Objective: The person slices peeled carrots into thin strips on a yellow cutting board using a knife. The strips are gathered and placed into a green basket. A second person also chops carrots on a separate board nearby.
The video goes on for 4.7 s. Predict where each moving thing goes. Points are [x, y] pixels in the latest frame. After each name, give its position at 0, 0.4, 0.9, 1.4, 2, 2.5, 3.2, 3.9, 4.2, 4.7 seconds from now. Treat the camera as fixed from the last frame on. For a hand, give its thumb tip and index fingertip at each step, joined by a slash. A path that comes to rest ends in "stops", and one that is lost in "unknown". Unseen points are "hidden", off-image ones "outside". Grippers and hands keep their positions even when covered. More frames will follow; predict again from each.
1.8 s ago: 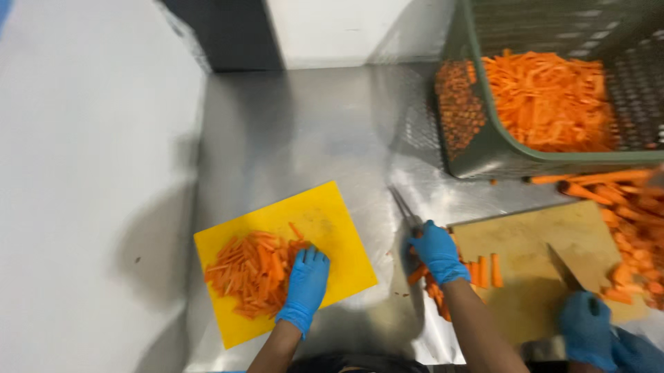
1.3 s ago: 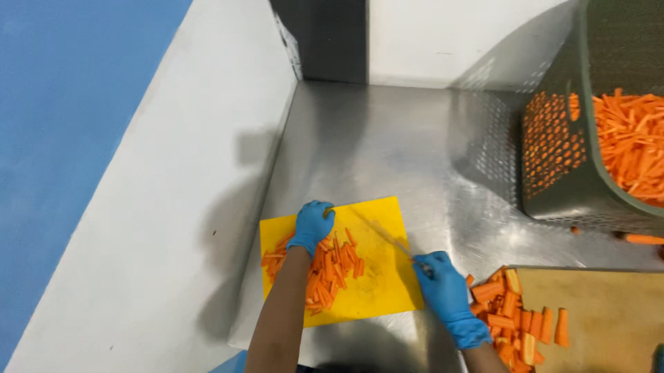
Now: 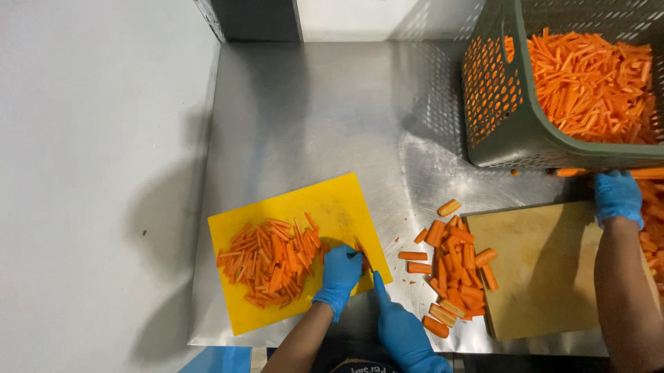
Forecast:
kitchen knife with dark red handle: [371, 270] [372, 260] [363, 265] [408, 245] [404, 243] [370, 246] [378, 271] [382, 275] [383, 274] [374, 260]
carrot piece: [413, 255] [413, 255] [413, 255] [413, 255] [378, 255] [349, 256] [366, 248] stops
left hand: [362, 249]/[357, 254] [361, 255]/[362, 261] [359, 257]/[359, 261] [369, 269]/[382, 254] [346, 277]/[346, 264] [350, 270]/[345, 262] [368, 246]/[360, 251] stops
right hand: [386, 317]/[381, 277] [383, 299]/[384, 264] [379, 305]/[370, 266] [419, 274]/[422, 248] [407, 260]/[407, 252] [378, 266]/[381, 242] [391, 310]/[388, 278] [396, 318]/[392, 285] [399, 316]/[394, 281] [386, 297]/[385, 265]

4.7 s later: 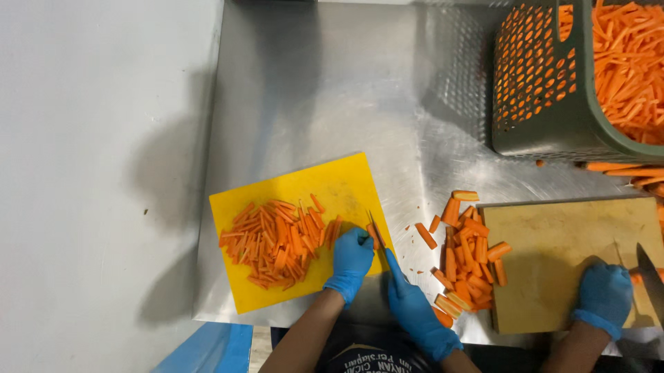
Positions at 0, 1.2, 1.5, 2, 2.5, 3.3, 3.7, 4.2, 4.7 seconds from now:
kitchen knife with dark red handle: [382, 243] [432, 234] [417, 218] [418, 208] [376, 216] [381, 248] [378, 248] [441, 194] [437, 194]
carrot piece: [425, 235] [425, 235] [425, 235] [413, 226] [365, 234] [374, 237] [368, 236] hidden hidden
left hand: [373, 234]/[369, 236] [371, 238]/[368, 228] [358, 238]/[368, 221] [396, 255]/[393, 231] [367, 232]/[363, 222] [373, 230]/[370, 227] [373, 241]/[367, 238] [378, 251]/[391, 235] [347, 217]/[346, 190]
right hand: [391, 281]/[393, 250] [428, 257]/[423, 266] [422, 232]/[431, 224] [410, 224]/[417, 222] [375, 238]/[377, 227] [397, 290]/[390, 254] [387, 281]/[386, 248] [442, 213]/[456, 205] [447, 203]/[456, 201]

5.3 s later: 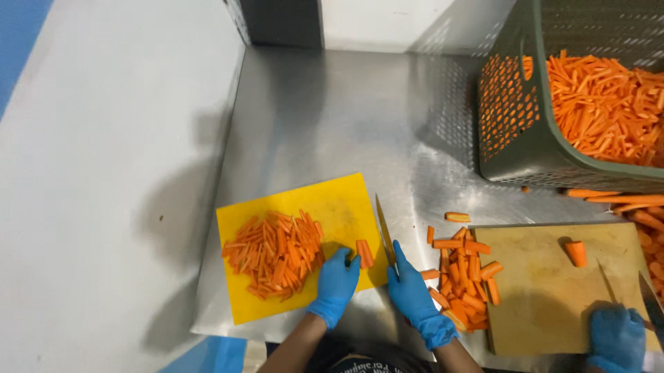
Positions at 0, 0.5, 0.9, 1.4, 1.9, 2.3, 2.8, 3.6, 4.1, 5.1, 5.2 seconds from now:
kitchen knife with dark red handle: [388, 243] [376, 267] [376, 270] [372, 264] [373, 271] [395, 265] [422, 218] [427, 220] [461, 239] [369, 253] [374, 248]
left hand: [360, 254]/[351, 249] [369, 251]/[359, 253] [367, 258]/[360, 257] [368, 256]/[361, 255] [366, 262]/[360, 263] [362, 260]/[357, 257] [339, 260]/[343, 248] [387, 286]/[387, 264] [435, 229]/[437, 227] [351, 222]/[347, 223] [351, 218]/[346, 221]
right hand: [387, 265]/[395, 239] [388, 312]/[389, 276] [394, 319]/[387, 279] [388, 311]/[383, 272] [387, 322]/[382, 280] [401, 295]/[406, 268] [425, 227]/[436, 225] [423, 228]/[434, 224] [455, 255]/[457, 254] [383, 290]/[381, 259] [385, 288]/[384, 256]

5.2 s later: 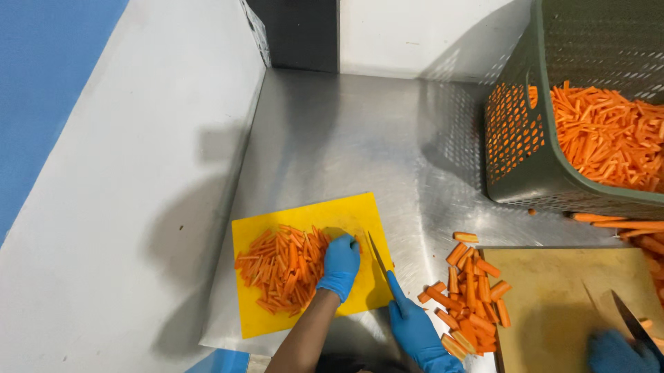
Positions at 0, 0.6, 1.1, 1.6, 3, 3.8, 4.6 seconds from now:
kitchen knife with dark red handle: [382, 266] [368, 263] [408, 288] [447, 227] [379, 273] [377, 274] [411, 294]
left hand: [360, 235]/[356, 238] [359, 238]/[355, 239] [352, 242]/[348, 241] [336, 263]/[337, 255] [371, 256]/[365, 256] [371, 258]/[367, 256] [372, 270]/[367, 262]
right hand: [392, 306]/[392, 274] [383, 311]/[376, 270] [412, 307]/[414, 286] [457, 235]/[461, 232] [395, 316]/[389, 279] [392, 318]/[389, 283] [409, 309]/[421, 284]

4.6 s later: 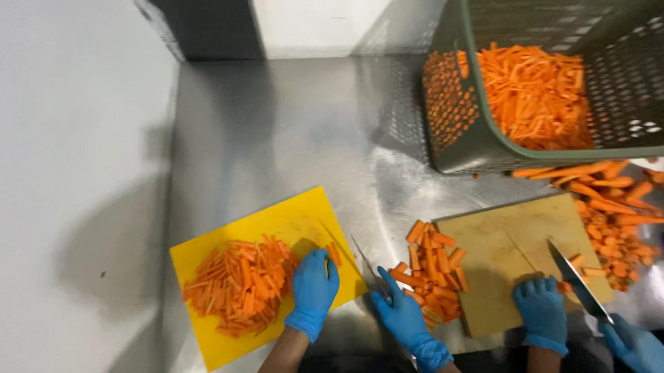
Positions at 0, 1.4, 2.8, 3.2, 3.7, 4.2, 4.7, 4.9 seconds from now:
kitchen knife with dark red handle: [376, 277] [356, 254] [343, 262] [345, 269] [387, 183] [335, 231] [340, 264] [339, 269]
carrot piece: hidden [333, 256] [336, 253] [338, 256] [354, 256] hidden hidden hidden
carrot piece: hidden hidden hidden [386, 191] [387, 190] [330, 246] [332, 259] [331, 260]
left hand: [334, 262]/[328, 255] [329, 251]/[324, 253] [331, 250]/[329, 250] [332, 254]/[330, 254] [345, 265]/[353, 242] [302, 275]/[298, 257] [329, 251]/[324, 254] [328, 252]/[325, 253]
right hand: [375, 292]/[383, 266] [361, 275]/[362, 245] [365, 306]/[354, 267] [359, 306]/[353, 271] [383, 199]/[393, 184] [330, 253]/[336, 252] [357, 304]/[354, 269] [356, 308]/[352, 274]

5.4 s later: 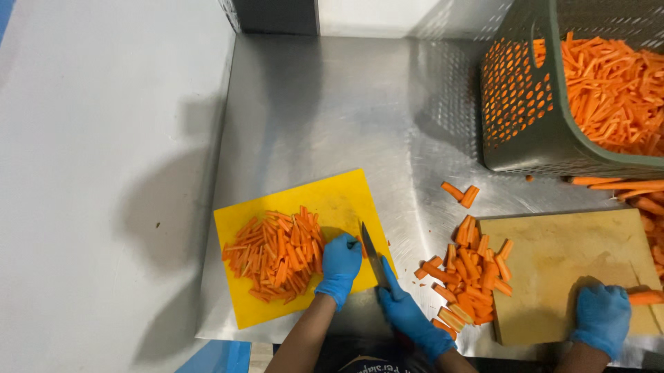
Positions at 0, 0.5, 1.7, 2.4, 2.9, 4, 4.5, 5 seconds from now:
kitchen knife with dark red handle: [376, 264] [442, 180] [379, 245] [374, 248] [371, 247] [453, 180] [380, 218] [373, 243]
carrot piece: [452, 191] hidden [366, 237] [362, 239] [367, 236] hidden hidden hidden
carrot piece: [469, 196] [469, 196] [469, 196] [469, 196] [469, 196] [470, 192] [377, 228] [362, 233]
left hand: [361, 237]/[356, 239] [365, 258]/[371, 244] [368, 226]/[361, 234] [365, 234]/[361, 237] [365, 234]/[361, 234] [347, 252]/[355, 229] [356, 263]/[353, 249] [366, 229]/[358, 232]
right hand: [381, 290]/[384, 260] [448, 189]/[451, 173] [391, 276]/[390, 244] [379, 284]/[383, 246] [384, 292]/[381, 250] [455, 188]/[471, 182] [378, 235]/[388, 227] [389, 287]/[389, 255]

